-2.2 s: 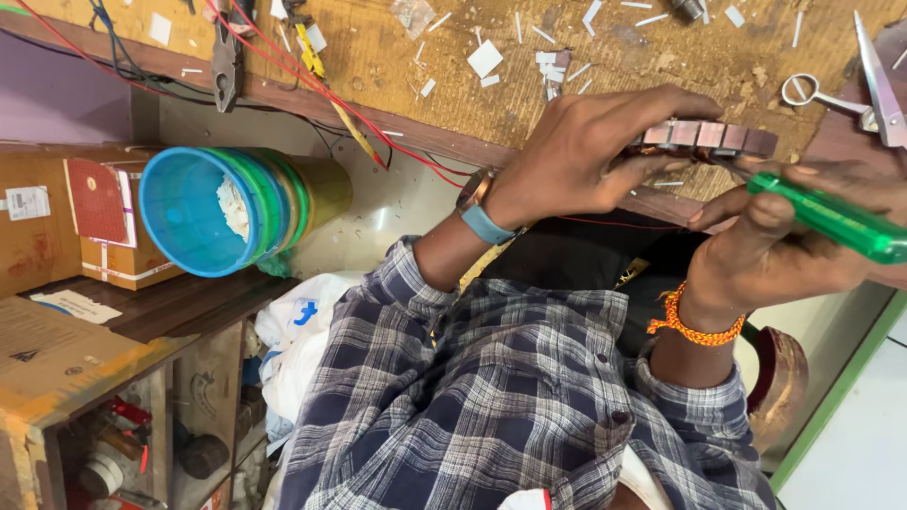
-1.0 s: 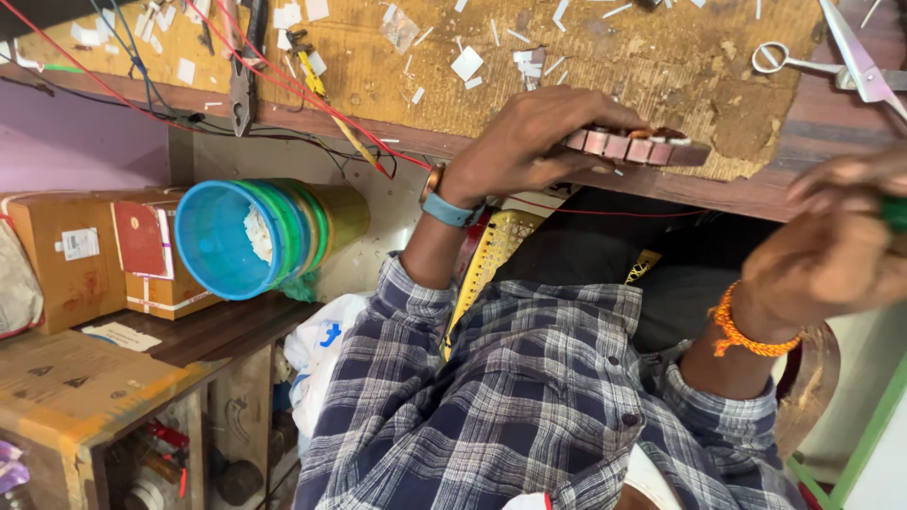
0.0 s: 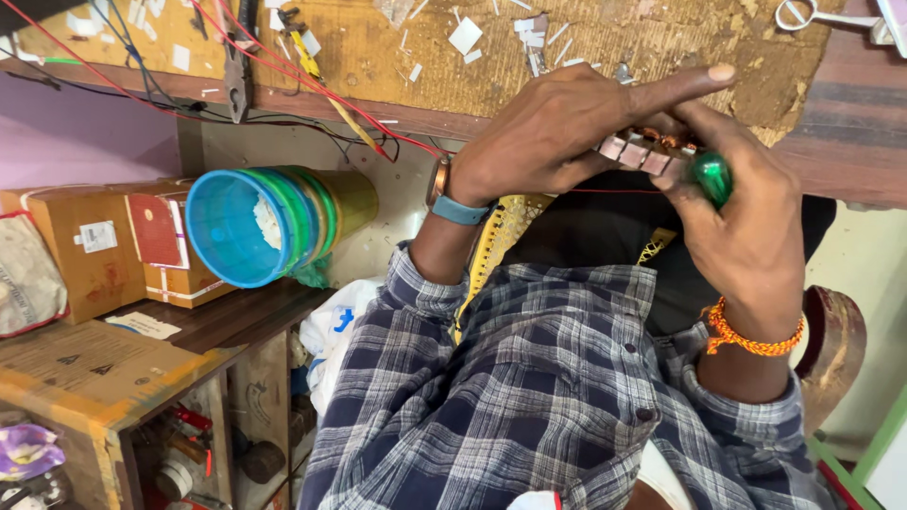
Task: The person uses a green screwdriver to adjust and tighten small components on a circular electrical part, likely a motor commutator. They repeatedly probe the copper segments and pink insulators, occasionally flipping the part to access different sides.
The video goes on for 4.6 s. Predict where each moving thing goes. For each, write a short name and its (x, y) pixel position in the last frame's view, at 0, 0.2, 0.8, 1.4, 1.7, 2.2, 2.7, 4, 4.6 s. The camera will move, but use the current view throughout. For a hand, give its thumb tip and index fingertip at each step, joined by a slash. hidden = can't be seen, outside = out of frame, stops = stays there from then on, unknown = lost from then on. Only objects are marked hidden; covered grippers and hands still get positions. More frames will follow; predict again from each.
round motor stator with copper windings: (645, 153) (641, 140) (635, 146) (623, 120) (633, 128) (631, 127) (640, 121) (649, 123) (649, 120)
green-handled screwdriver: (710, 174) (705, 162) (722, 193) (708, 158) (709, 159) (879, 207) (876, 157) (811, 243) (759, 239)
left hand: (618, 140)/(719, 57) (643, 173)/(688, 42) (627, 179)/(652, 87) (613, 162)/(614, 82) (609, 155)/(628, 96) (598, 175)/(623, 130) (628, 166)/(605, 126) (635, 165)/(603, 128) (628, 170)/(609, 121)
right hand: (665, 172)/(686, 100) (670, 161)/(673, 91) (658, 171)/(727, 70) (675, 142)/(675, 81) (689, 142)/(683, 79) (848, 212)/(846, 170) (894, 236)/(876, 212) (808, 281)/(882, 238) (747, 248)/(770, 220)

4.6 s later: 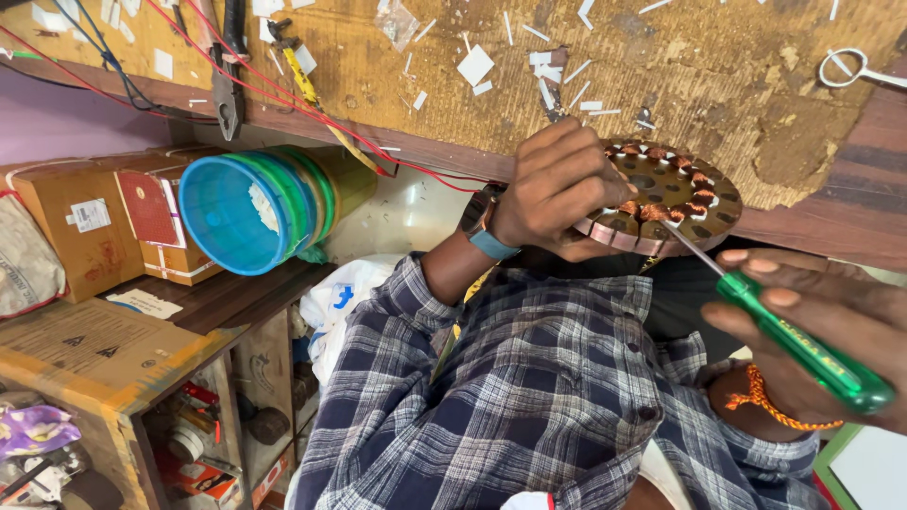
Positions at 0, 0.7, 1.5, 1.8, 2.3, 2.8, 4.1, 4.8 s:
round motor stator with copper windings: (658, 197) (655, 194) (650, 197) (641, 169) (650, 134) (648, 130) (672, 110) (667, 130)
green-handled screwdriver: (758, 309) (807, 287) (862, 280) (762, 266) (695, 251) (887, 244) (864, 188) (860, 185)
left hand: (630, 248)/(615, 189) (633, 245)/(607, 185) (623, 241)/(613, 175) (621, 203)/(601, 84) (640, 161)/(614, 98) (618, 158)/(626, 84) (651, 146)/(672, 83) (649, 155)/(679, 98)
right hand: (745, 314)/(772, 292) (801, 295)/(841, 275) (904, 318)/(868, 245) (740, 267)/(737, 225) (673, 256)/(655, 201) outside/(906, 213) outside/(885, 163) outside/(901, 168)

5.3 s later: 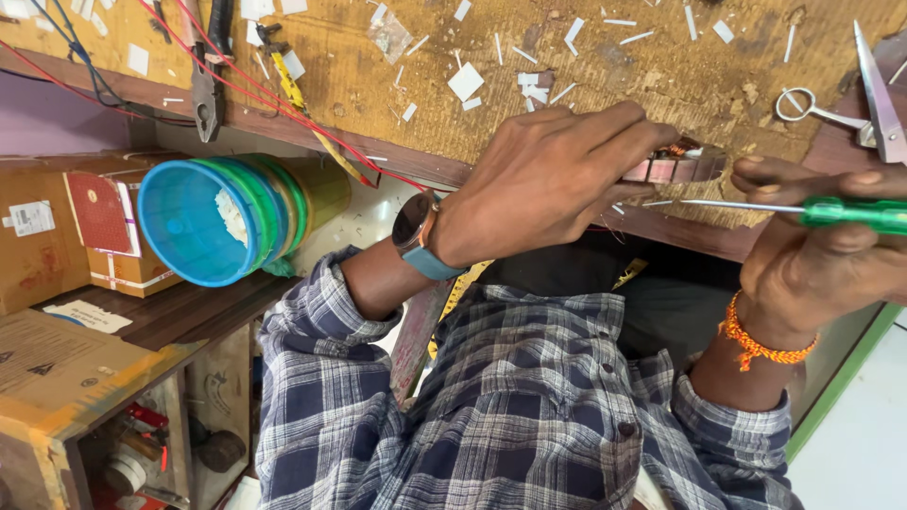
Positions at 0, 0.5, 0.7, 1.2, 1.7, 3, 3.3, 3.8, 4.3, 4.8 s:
round motor stator with copper windings: (659, 167) (656, 175) (655, 176) (661, 181) (662, 180) (660, 169) (657, 158) (653, 148) (653, 138) (656, 131)
green-handled screwdriver: (819, 211) (797, 219) (794, 226) (795, 255) (798, 253) (749, 237) (729, 251) (707, 229) (755, 235) (822, 203)
left hand: (617, 177)/(669, 121) (612, 188)/(672, 135) (612, 192)/(666, 140) (628, 195)/(673, 153) (628, 197)/(673, 153) (622, 186)/(681, 125) (640, 188)/(674, 121) (639, 183)/(675, 110) (605, 164)/(676, 98) (612, 165)/(679, 91)
right hand: (849, 232)/(842, 186) (802, 243)/(832, 194) (796, 256)/(821, 205) (782, 277)/(827, 226) (781, 255)/(809, 227) (740, 246)/(747, 225) (709, 251)/(729, 238) (694, 234)/(711, 211) (763, 259)/(763, 234) (793, 213)/(801, 175)

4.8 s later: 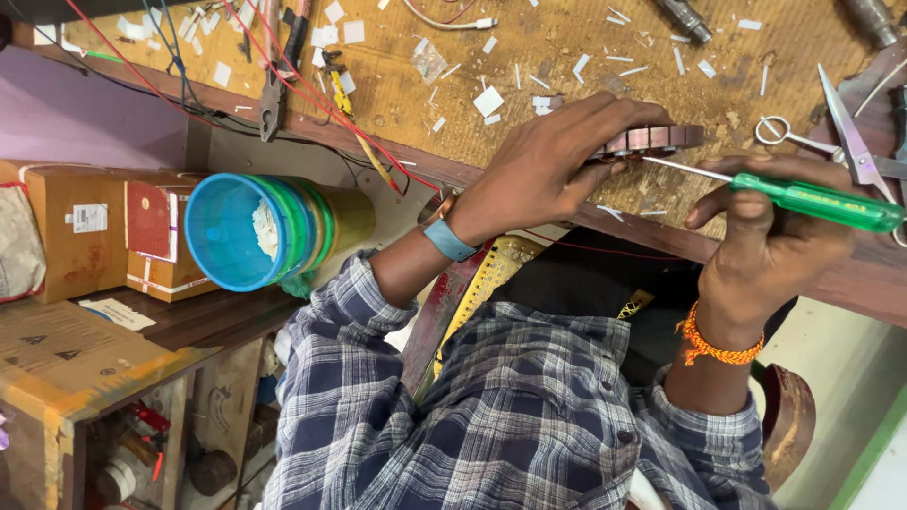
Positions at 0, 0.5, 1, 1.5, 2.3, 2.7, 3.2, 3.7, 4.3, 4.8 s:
round motor stator with copper windings: (642, 142) (639, 144) (641, 145) (640, 149) (641, 150) (639, 146) (644, 157) (637, 165) (643, 139) (667, 113)
green-handled screwdriver: (772, 190) (750, 193) (777, 189) (765, 176) (756, 177) (753, 182) (859, 200) (711, 179) (841, 182) (748, 224)
left hand: (608, 172)/(657, 107) (610, 173)/(656, 108) (612, 173)/(653, 106) (622, 179)/(660, 118) (622, 182)/(656, 118) (615, 180)/(651, 117) (621, 179)/(660, 125) (597, 178)/(619, 147) (622, 157)/(639, 96) (652, 145)/(680, 77)
right hand: (747, 191)/(758, 174) (713, 193)/(745, 173) (746, 200)/(782, 180) (717, 179)/(749, 165) (731, 181)/(739, 167) (754, 195)/(737, 186) (841, 201)/(838, 169) (674, 174)/(698, 147) (814, 181)/(842, 129) (712, 222)/(756, 190)

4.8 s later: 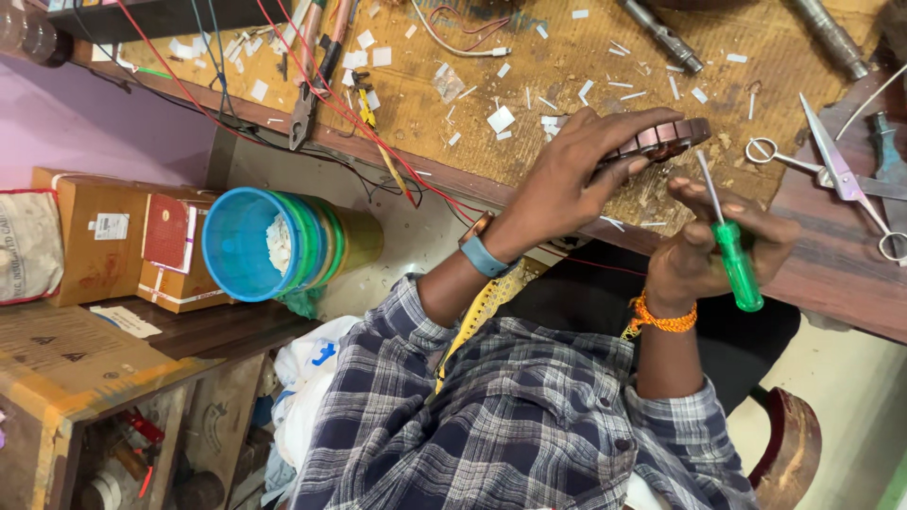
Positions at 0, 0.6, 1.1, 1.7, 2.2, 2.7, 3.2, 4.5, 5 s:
round motor stator with copper windings: (653, 142) (666, 139) (663, 141) (666, 145) (649, 181) (627, 195) (623, 196) (630, 190) (619, 153)
green-handled screwdriver: (727, 238) (712, 226) (693, 233) (680, 243) (749, 316) (763, 204) (753, 193) (796, 84) (700, 69)
left hand: (642, 170)/(663, 112) (650, 166)/(673, 109) (648, 165)/(673, 113) (649, 163)/(677, 116) (625, 196)/(676, 161) (624, 230)/(650, 140) (619, 225)/(664, 153) (612, 217)/(646, 182) (599, 176)/(605, 133)
right hand: (694, 234)/(734, 210) (677, 198)/(708, 200) (660, 208)/(683, 204) (656, 193)/(668, 205) (716, 274)/(745, 272) (695, 204)/(732, 205) (699, 203)/(715, 200) (752, 115)/(772, 96) (802, 116)/(785, 113)

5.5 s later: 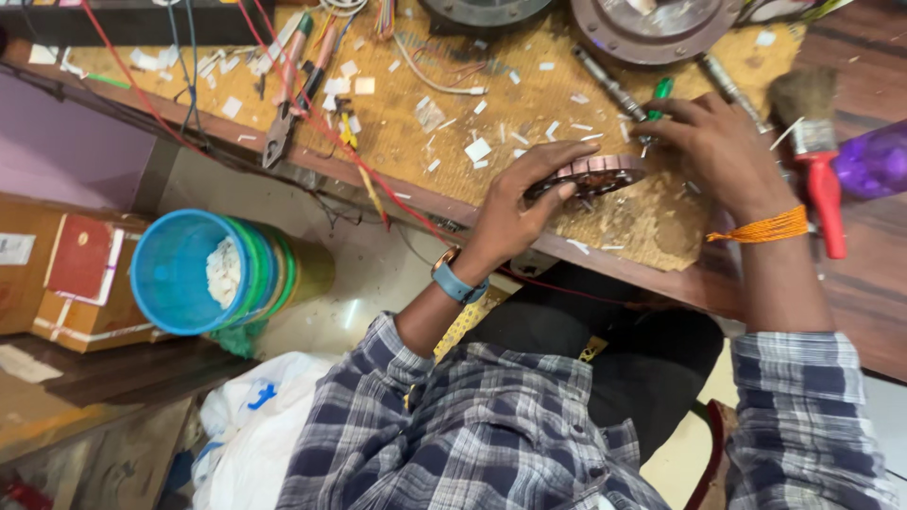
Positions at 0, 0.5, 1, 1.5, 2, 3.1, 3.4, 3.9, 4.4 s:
round motor stator with copper windings: (591, 176) (609, 177) (614, 187) (621, 189) (624, 188) (620, 198) (621, 195) (622, 196) (614, 217)
green-handled screwdriver: (655, 111) (631, 263) (610, 240) (609, 239) (617, 238) (614, 243) (613, 242) (616, 242) (611, 260)
left hand: (572, 189)/(586, 148) (595, 191)/(602, 155) (593, 204)/(629, 160) (596, 209)/(633, 172) (592, 207)/(631, 164) (587, 217)/(632, 178) (583, 214)/(635, 169) (588, 215)/(633, 174) (604, 249)/(647, 200)
right hand: (662, 154)/(642, 129) (629, 271)/(617, 241) (606, 239)/(597, 221) (610, 232)/(603, 209) (617, 236)/(613, 205) (615, 240)/(609, 214) (615, 241)/(611, 211) (616, 238)/(612, 212) (610, 257)/(603, 238)

